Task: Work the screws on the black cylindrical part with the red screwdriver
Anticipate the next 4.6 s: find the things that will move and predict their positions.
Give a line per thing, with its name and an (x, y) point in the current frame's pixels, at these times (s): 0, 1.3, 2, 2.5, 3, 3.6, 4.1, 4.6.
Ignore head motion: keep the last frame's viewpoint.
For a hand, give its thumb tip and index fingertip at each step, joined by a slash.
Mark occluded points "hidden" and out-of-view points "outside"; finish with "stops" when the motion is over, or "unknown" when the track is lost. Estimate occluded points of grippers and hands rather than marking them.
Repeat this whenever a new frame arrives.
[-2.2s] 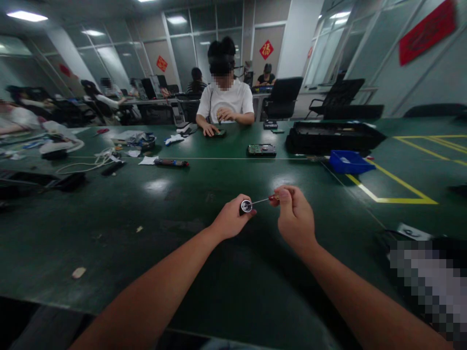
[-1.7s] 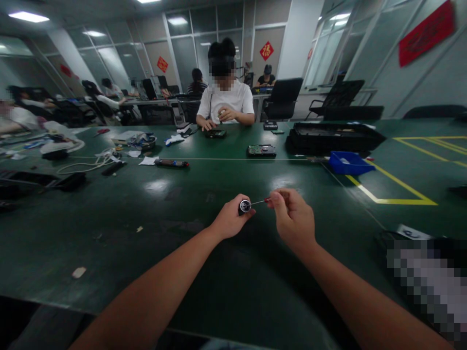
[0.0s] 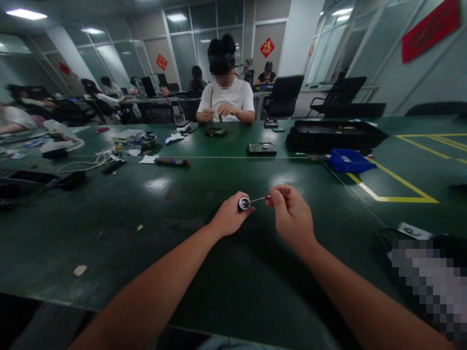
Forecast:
small round metal insert: (244, 203) (244, 202) (243, 202) (242, 202) (242, 201) (243, 201) (246, 204) (243, 218)
left hand: (255, 208)/(250, 204) (252, 207)/(248, 202) (251, 206)/(247, 202) (250, 205)/(247, 201) (248, 205)/(246, 201) (249, 206)/(247, 202) (248, 208)/(248, 203) (244, 202)/(243, 197)
right hand: (273, 191)/(271, 193) (279, 188)/(274, 189) (263, 202)/(265, 202) (272, 194)/(268, 192) (286, 185)/(279, 190) (281, 190)/(277, 194) (279, 191)/(276, 194) (270, 196)/(265, 196)

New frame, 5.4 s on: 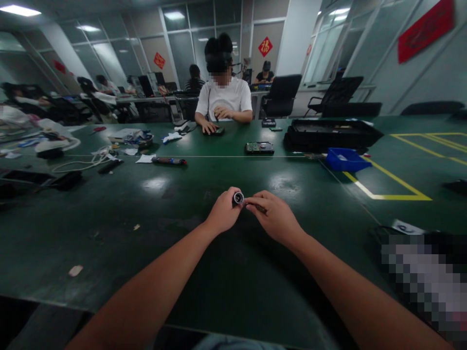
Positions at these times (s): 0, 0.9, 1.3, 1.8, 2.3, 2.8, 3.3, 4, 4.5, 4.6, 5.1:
black cylindrical part with silver rim: (237, 198) (245, 208) (245, 209) (246, 207) (247, 206) (239, 201) stops
red screwdriver: (259, 207) (262, 204) (262, 203) (259, 208) (262, 204) (266, 200) (266, 198) (263, 199) (262, 199) (262, 200) (265, 194)
left hand: (242, 203)/(242, 197) (248, 212)/(253, 206) (249, 213)/(253, 208) (246, 210)/(251, 205) (246, 209)/(253, 202) (245, 205)/(245, 198) stops
right hand: (250, 207)/(241, 202) (250, 206)/(251, 199) (249, 207)/(251, 199) (247, 205)/(249, 203) (247, 202)/(246, 208) (258, 199)/(254, 191) (268, 193)/(268, 190) (258, 196)/(267, 203) (259, 199)/(260, 195) (260, 200)/(257, 197) (275, 185)/(268, 189)

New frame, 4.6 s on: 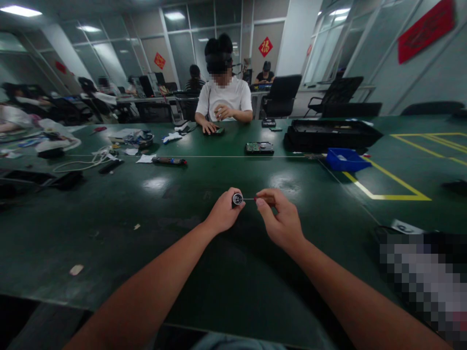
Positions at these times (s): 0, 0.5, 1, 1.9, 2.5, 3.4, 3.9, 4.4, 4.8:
right hand: (259, 200)/(257, 197) (274, 185)/(267, 189) (271, 190)/(266, 190) (262, 196)/(258, 195) (276, 185)/(270, 188) (261, 193)/(264, 198) (256, 202)/(254, 198) (272, 188)/(265, 190) (273, 186)/(267, 189)

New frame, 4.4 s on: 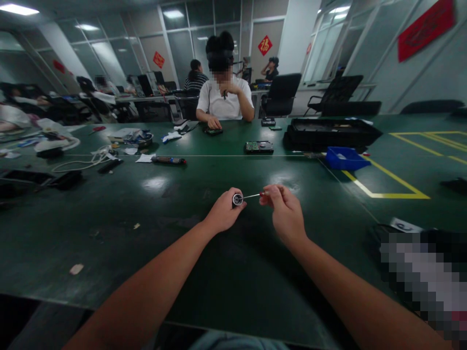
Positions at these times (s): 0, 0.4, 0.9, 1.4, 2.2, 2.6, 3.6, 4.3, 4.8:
right hand: (272, 186)/(265, 189) (273, 185)/(267, 188) (267, 190)/(263, 190) (254, 198)/(260, 203) (271, 187)/(264, 189) (276, 183)/(270, 187) (264, 191)/(261, 192) (262, 193)/(259, 194) (260, 195)/(258, 195)

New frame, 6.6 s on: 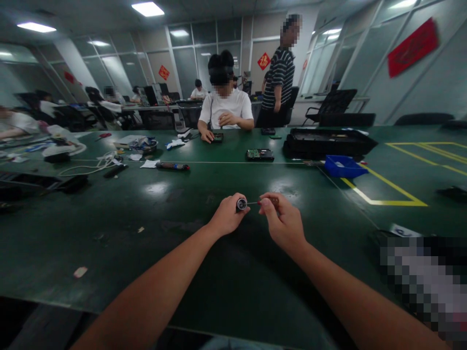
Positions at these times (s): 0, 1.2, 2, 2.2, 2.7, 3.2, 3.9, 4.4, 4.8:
red screwdriver: (263, 202) (270, 197) (265, 201) (265, 199) (272, 200) (269, 200) (266, 207) (273, 199) (278, 200)
small round metal insert: (242, 203) (242, 205) (242, 205) (244, 206) (248, 207) (244, 206) (244, 207) (246, 207) (246, 234)
right hand: (263, 199)/(260, 199) (278, 189)/(272, 192) (261, 199)/(261, 198) (261, 197)/(258, 199) (280, 187)/(274, 194) (275, 194)/(270, 196) (266, 203)/(262, 205) (281, 187)/(275, 194) (279, 190)/(276, 194)

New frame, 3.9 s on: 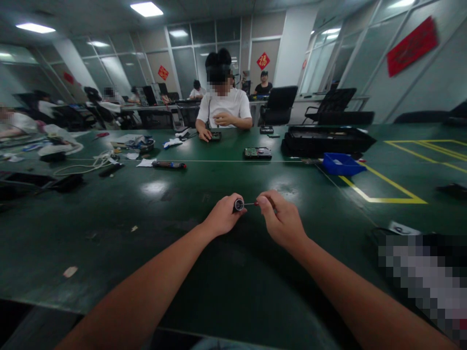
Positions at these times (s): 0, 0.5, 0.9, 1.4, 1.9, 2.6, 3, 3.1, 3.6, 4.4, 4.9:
black cylindrical part with silver rim: (238, 205) (239, 204) (234, 202) (231, 199) (236, 203) (243, 210) (244, 212) (244, 212) (244, 212) (244, 215) (236, 203)
red screwdriver: (260, 203) (269, 196) (273, 196) (275, 230) (258, 221) (260, 211) (257, 208) (258, 208) (259, 208) (260, 210) (267, 198)
small round metal insert: (239, 204) (241, 204) (241, 231) (241, 231) (243, 217) (246, 209) hidden hidden hidden hidden (238, 202)
left hand: (244, 210)/(243, 204) (243, 209)/(243, 205) (240, 206)/(238, 201) (238, 202)/(236, 198) (243, 207)/(242, 202) (249, 215)/(251, 211) (244, 216)/(252, 210) (244, 216)/(252, 210) (245, 216)/(252, 211) (247, 219)/(252, 214) (244, 208)/(243, 203)
right hand: (261, 199)/(257, 202) (276, 184)/(271, 190) (274, 186)/(271, 191) (237, 234)/(237, 228) (246, 220)/(240, 221) (249, 208)/(247, 212) (248, 211)/(248, 209) (248, 211)/(250, 209) (246, 209)/(251, 212) (248, 211)/(251, 214) (261, 195)/(260, 198)

